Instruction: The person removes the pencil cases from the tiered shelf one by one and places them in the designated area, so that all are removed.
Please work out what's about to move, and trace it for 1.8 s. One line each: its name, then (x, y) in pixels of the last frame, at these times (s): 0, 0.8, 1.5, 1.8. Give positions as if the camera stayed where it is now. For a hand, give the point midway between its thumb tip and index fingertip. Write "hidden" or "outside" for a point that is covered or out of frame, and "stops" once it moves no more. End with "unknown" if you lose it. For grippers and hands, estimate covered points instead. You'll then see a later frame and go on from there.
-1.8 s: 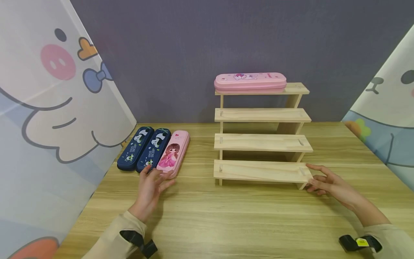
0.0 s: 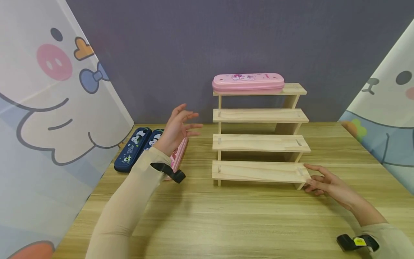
left hand: (186, 106) (203, 86) (218, 76) (222, 76)

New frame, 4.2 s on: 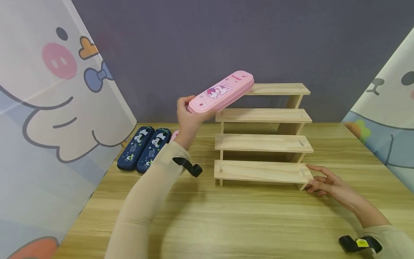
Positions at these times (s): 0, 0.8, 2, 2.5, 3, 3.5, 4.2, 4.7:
pink pencil case with bunny picture: (221, 92) (197, 97) (186, 121) (188, 132) (189, 141) (191, 146) (192, 152) (192, 153)
left hand: (203, 102) (181, 109) (174, 134) (177, 145) (180, 152) (183, 159) (184, 169) (182, 172)

